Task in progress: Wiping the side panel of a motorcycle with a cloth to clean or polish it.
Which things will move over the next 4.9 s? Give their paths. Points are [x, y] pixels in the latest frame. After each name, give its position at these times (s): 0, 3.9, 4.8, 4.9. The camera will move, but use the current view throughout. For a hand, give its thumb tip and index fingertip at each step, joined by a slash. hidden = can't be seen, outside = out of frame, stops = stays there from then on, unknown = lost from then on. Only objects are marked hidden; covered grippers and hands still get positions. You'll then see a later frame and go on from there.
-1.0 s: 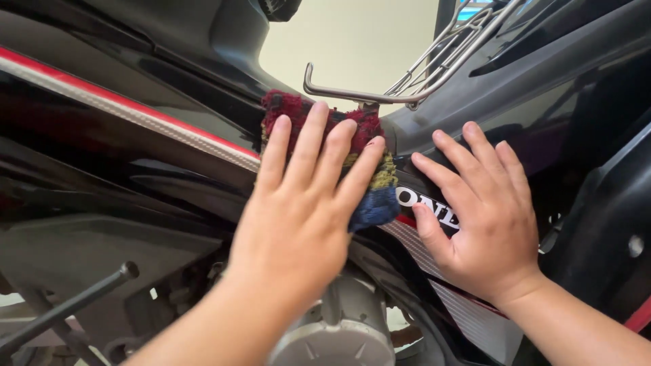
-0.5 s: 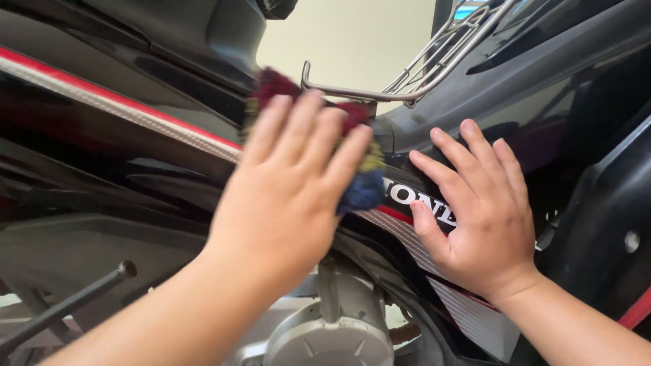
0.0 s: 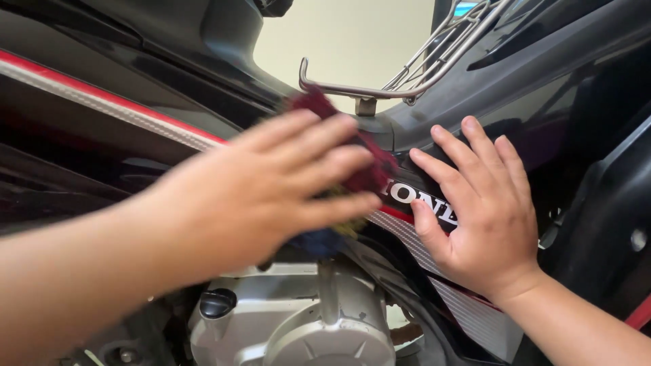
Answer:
red, yellow and blue striped cloth: [320, 175] [314, 146] [265, 120] [236, 108]
left hand: [291, 216]/[374, 200] [317, 193]/[375, 139] [259, 175]/[324, 116] [254, 174]/[299, 99]
right hand: [417, 198]/[416, 155] [516, 279]/[517, 252] [419, 207]/[418, 156] [420, 205]/[419, 155]

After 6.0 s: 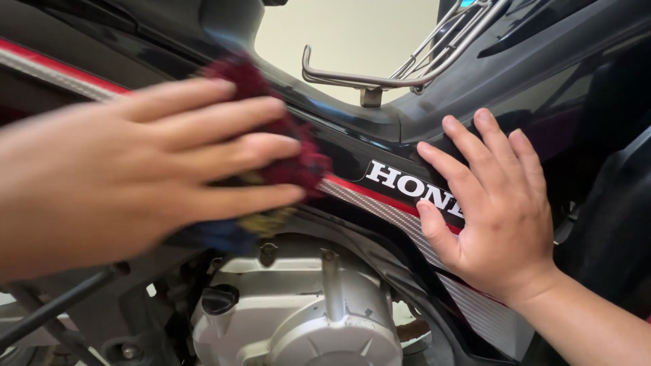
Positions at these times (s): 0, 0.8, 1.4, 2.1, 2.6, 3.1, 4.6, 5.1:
red, yellow and blue striped cloth: [239, 158] [329, 140] [316, 133] [222, 115] [265, 109] [272, 129] [342, 176] [339, 141]
left hand: [183, 209]/[299, 197] [304, 174]/[378, 137] [290, 161]/[363, 125] [206, 177]/[291, 121] [268, 166]/[321, 97] [261, 185]/[327, 112] [300, 219]/[387, 203] [335, 173]/[393, 130]

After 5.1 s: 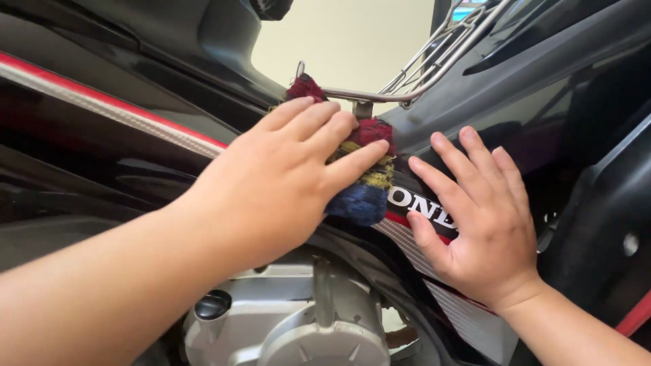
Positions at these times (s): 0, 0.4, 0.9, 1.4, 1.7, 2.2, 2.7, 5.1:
red, yellow and blue striped cloth: [328, 153] [293, 140] [256, 115] [223, 111] [290, 145] [319, 150] [334, 157] [303, 154]
left hand: [323, 183]/[379, 142] [303, 189]/[351, 131] [263, 171]/[314, 112] [228, 177]/[289, 110] [269, 184]/[338, 133] [311, 184]/[363, 137] [326, 197]/[380, 144] [295, 201]/[344, 142]

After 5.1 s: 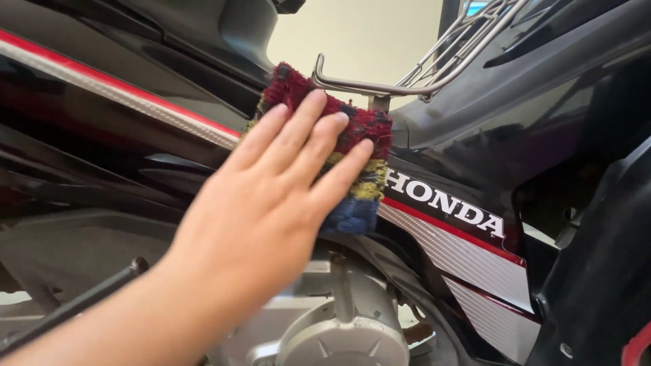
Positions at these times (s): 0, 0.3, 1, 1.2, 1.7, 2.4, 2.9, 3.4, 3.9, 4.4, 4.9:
red, yellow and blue striped cloth: [319, 150] [229, 102] [303, 136] [343, 153] [352, 159] [299, 145] [314, 154] [341, 152] [350, 154] [363, 158] [304, 129]
left hand: [310, 198]/[362, 138] [243, 174]/[294, 91] [298, 193]/[359, 129] [328, 192]/[390, 144] [349, 198]/[399, 147] [279, 194]/[351, 140] [284, 203]/[360, 151] [320, 193]/[386, 142] [345, 190]/[396, 140] [374, 206]/[409, 140] [339, 202]/[348, 107]

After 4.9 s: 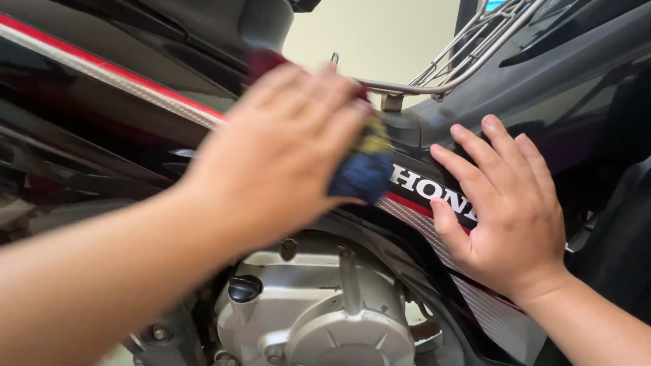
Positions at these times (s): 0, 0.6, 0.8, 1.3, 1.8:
red, yellow and blue striped cloth: [317, 126] [320, 123] [294, 108] [324, 131] [329, 148]
left hand: [350, 199]/[361, 104] [335, 167]/[368, 110] [326, 162]/[349, 95] [338, 178]/[376, 113] [359, 187]/[379, 115]

